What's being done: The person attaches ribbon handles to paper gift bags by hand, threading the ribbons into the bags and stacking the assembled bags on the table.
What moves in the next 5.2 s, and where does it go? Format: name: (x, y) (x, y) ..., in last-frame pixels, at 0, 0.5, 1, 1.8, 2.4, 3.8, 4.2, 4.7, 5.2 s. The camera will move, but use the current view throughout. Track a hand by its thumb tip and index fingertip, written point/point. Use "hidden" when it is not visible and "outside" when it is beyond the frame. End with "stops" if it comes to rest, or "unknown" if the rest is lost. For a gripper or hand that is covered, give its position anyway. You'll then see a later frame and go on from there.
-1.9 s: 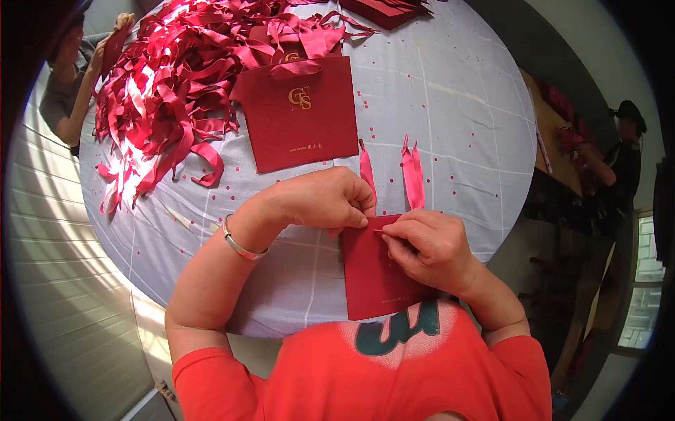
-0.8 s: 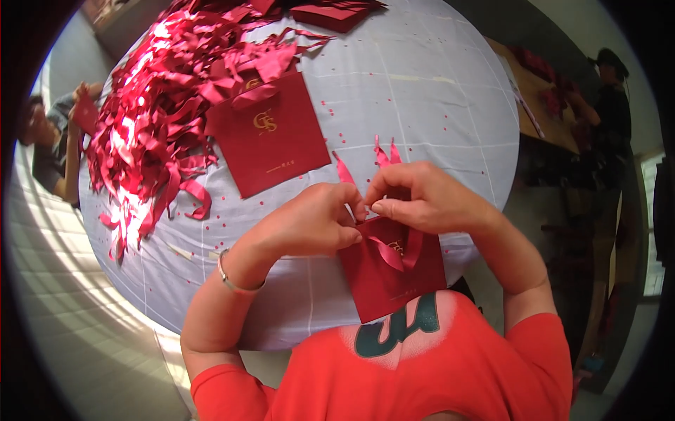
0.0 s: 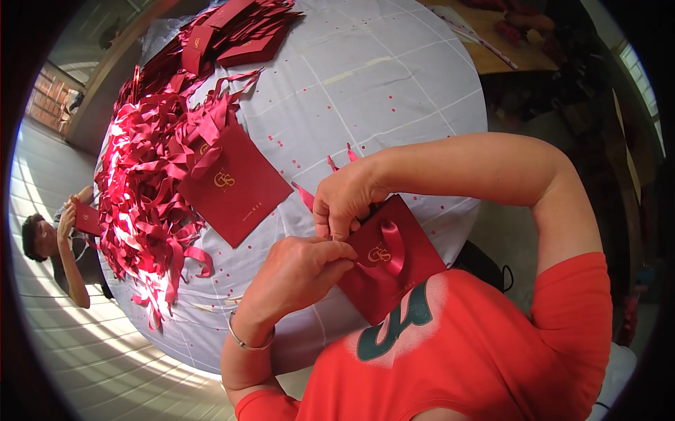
red paper gift bag with gold logo: (387, 262) (388, 264) (389, 262) (384, 260) (385, 266) (386, 263) (386, 259) (371, 219) (226, 187)
crimson satin ribbon handle: (390, 267) (390, 265) (371, 241) (359, 237) (356, 235) (353, 238) (357, 235) (348, 187) (196, 154)
left hand: (343, 265)/(349, 256) (345, 278)/(350, 266) (342, 273)/(342, 254) (331, 252)/(323, 244) (339, 249)/(331, 243) (343, 247)/(333, 240) (342, 246)/(332, 239) (317, 214)/(298, 197) (150, 177)/(129, 176)
right hand: (342, 248)/(330, 243) (339, 245)/(327, 234) (322, 195)/(319, 182) (374, 166)/(376, 167) (388, 223)/(378, 211) (322, 195)/(332, 187) (361, 149)/(373, 146) (385, 152)/(390, 154) (239, 112)/(238, 102)

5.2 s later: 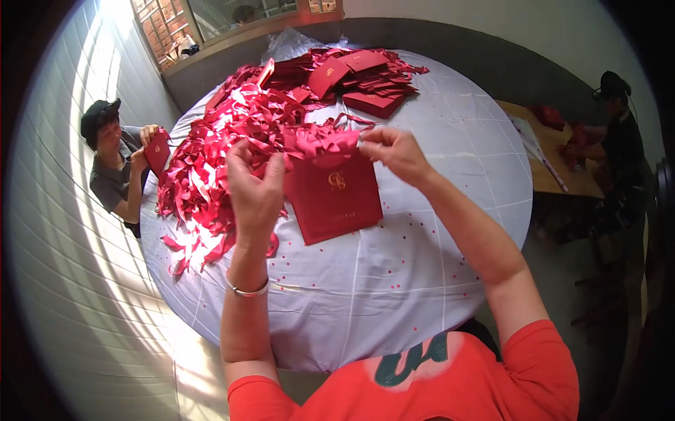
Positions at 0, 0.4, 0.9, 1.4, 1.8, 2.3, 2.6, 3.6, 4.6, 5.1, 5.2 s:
red paper gift bag with gold logo: (335, 195) (329, 208) (305, 195) stops
crimson satin ribbon handle: (331, 159) (323, 177) (295, 169) stops
stack of flat red paper bags: hidden hidden hidden hidden hidden hidden hidden hidden (377, 83) (389, 85) (394, 85)
left hand: (280, 152)/(255, 140) (308, 197)/(267, 176) (292, 188)/(263, 170) (347, 220)/(347, 200) (358, 222)/(359, 204) unknown
right hand: (360, 148)/(360, 141) (349, 222)/(353, 188) (318, 206)/(341, 166) (366, 145)/(368, 138) (386, 113)/(392, 114) (370, 115)/(380, 97) (378, 120)/(383, 105) (371, 110)/(368, 106) (384, 100)/(385, 97) (416, 86)/(399, 80) (421, 93)/(409, 80)

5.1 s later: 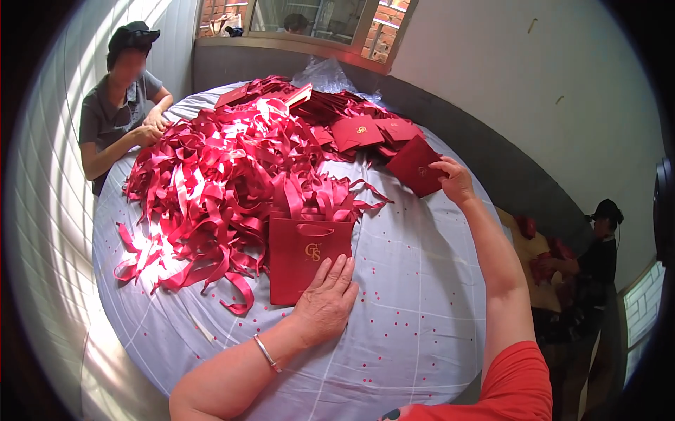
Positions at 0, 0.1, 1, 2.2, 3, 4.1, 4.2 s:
stack of flat red paper bags: (418, 166) (423, 169) (403, 314) (449, 327) (398, 340) stops
left hand: (348, 301)/(351, 284) (348, 301)/(352, 284) (344, 296)/(348, 282) (348, 297)/(350, 284) (356, 296)/(355, 279) (358, 296)/(362, 276) (359, 296)/(362, 277)
right hand: (443, 179)/(431, 166) (446, 188)/(441, 171) (435, 354)/(437, 353) (471, 354)/(461, 337) (304, 208)/(311, 179) (283, 51)/(287, 46) (297, 41)/(300, 37)

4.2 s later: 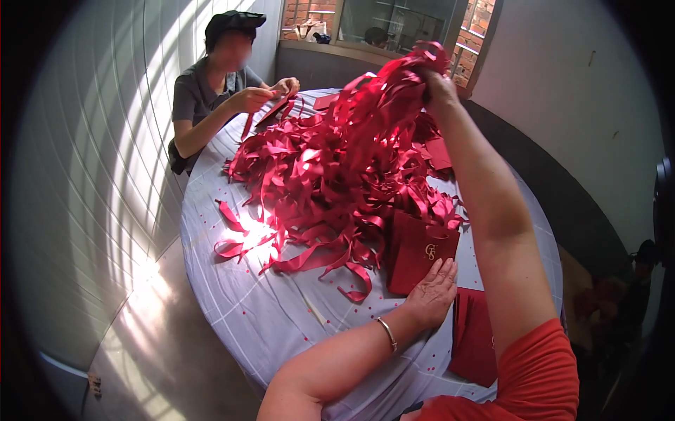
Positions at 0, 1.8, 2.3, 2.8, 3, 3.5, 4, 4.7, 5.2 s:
bunch of crimson ribbons: (392, 97) (510, 259) stops
bunch of crimson ribbons: hidden (334, 162) (452, 96) (508, 239) (504, 237) (515, 251) stops
red paper gift bag with gold logo: hidden hidden hidden (484, 347) (484, 347) (484, 347) (464, 369) (469, 384) (467, 388)
crimson satin ribbon handle: hidden hidden hidden hidden hidden hidden hidden (525, 328) (510, 313)
left hand: (449, 298)/(453, 281) (454, 299)/(462, 280) (451, 295)/(454, 282) (444, 294)/(448, 283) (440, 294)/(446, 281) (439, 287)/(453, 273) (462, 340)/(475, 327) (472, 359)/(473, 353) (477, 369)/(469, 360)
right hand: (418, 64)/(419, 61) (333, 175)/(338, 166) (476, 61)/(475, 62) (503, 247)/(514, 226) (495, 264)/(508, 241) (529, 301)/(535, 288) (513, 326)/(517, 320) (527, 332)/(528, 325) (507, 314)/(510, 309)

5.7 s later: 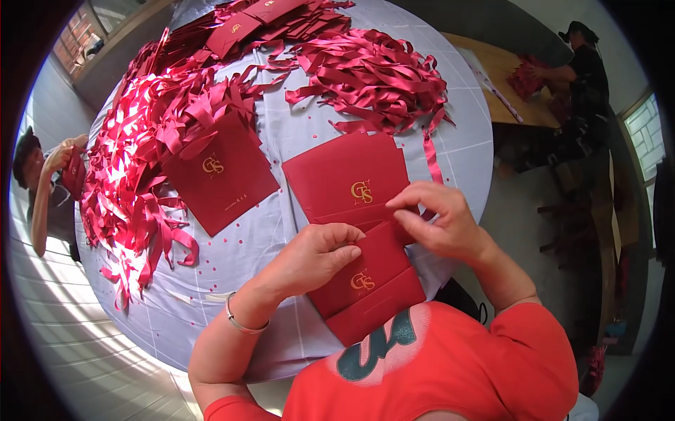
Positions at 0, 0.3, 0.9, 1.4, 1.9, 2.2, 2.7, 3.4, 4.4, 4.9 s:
red paper gift bag with gold logo: (366, 284) (366, 286) (367, 287) (368, 291) (378, 298) (382, 300) (381, 298) (375, 291) stops
crimson satin ribbon handle: (432, 164) (438, 184) (439, 194) (434, 198) (418, 262) (422, 268) (401, 265) (387, 254) (383, 248) (409, 282)
left hand: (359, 251)/(364, 246) (357, 252)/(366, 244) (360, 252)/(369, 245) (363, 255)/(374, 243) (380, 267)/(371, 253) (385, 276)/(375, 267) (386, 280)/(380, 269) (370, 254)/(360, 246) (368, 248)/(354, 245) (368, 249)/(355, 244)
right hand: (401, 214)/(394, 206) (396, 242)/(392, 232) (387, 251)/(390, 249) (375, 252)/(379, 244) (383, 235)/(373, 233) (384, 255)/(365, 250) (370, 249)/(360, 241) (412, 263)/(406, 240) (411, 277)/(397, 277) (448, 317)/(453, 306)

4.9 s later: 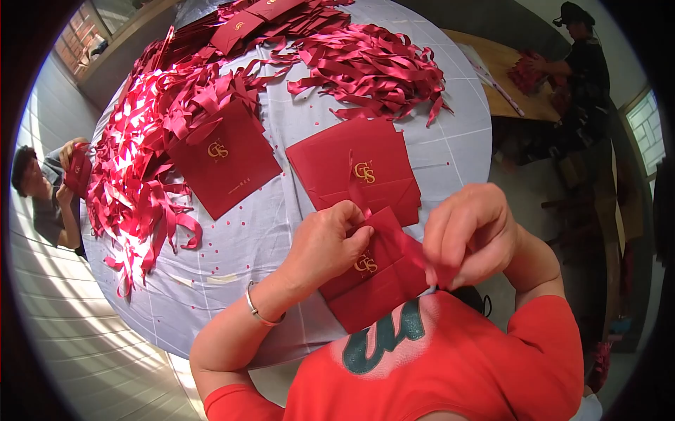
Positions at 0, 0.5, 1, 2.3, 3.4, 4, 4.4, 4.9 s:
red paper gift bag with gold logo: (371, 270) (370, 270) (366, 269) (360, 279) (380, 273) (387, 271) (393, 271) (330, 306)
crimson satin ribbon handle: (406, 248) (377, 240) (359, 218) (351, 230) (386, 273) (396, 282) (383, 257) (336, 235)
left hand: (368, 229)/(355, 225) (353, 230)/(360, 222) (337, 237)/(348, 229) (329, 244)/(336, 249) (330, 275)/(345, 265) (340, 279)/(351, 273) (346, 273)/(352, 264) (287, 264)/(294, 256)
right hand: (447, 286)/(451, 271) (394, 254)/(395, 235) (374, 226)/(377, 219) (352, 258)/(347, 254) (348, 238)/(337, 236) (352, 260)/(331, 254) (354, 177)/(343, 170) (372, 260)/(363, 256)

